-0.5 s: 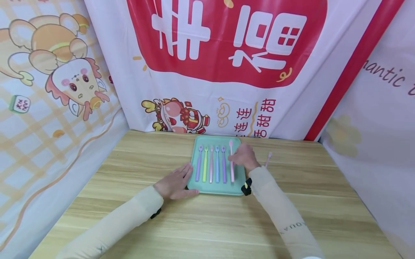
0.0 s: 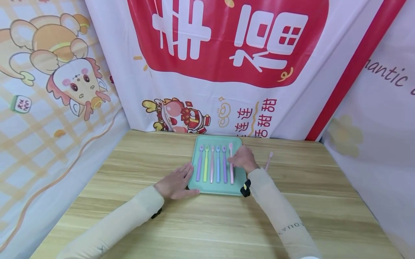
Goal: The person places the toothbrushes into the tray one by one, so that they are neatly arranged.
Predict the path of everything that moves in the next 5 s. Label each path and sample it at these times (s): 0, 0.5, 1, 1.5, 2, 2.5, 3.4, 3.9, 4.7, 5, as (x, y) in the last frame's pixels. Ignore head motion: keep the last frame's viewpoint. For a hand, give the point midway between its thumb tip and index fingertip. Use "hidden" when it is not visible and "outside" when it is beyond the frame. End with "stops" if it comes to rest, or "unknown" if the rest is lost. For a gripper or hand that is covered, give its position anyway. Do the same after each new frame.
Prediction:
right hand: (228, 161) (227, 162) (226, 162) (226, 162) (226, 162) (226, 161) (246, 154) (263, 158) (262, 171) (261, 170)

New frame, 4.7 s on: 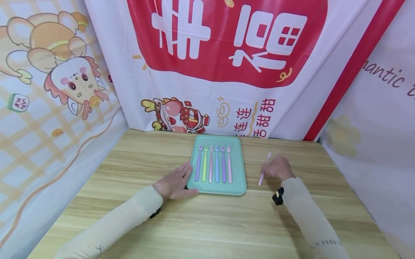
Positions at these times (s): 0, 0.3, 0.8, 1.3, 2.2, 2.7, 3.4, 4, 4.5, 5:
pink toothbrush: (265, 169) (266, 168) (265, 168) (264, 165) (251, 159) (241, 161) (237, 164) stops
right hand: (260, 171) (260, 170) (261, 170) (260, 166) (246, 160) (237, 161) (232, 162) stops

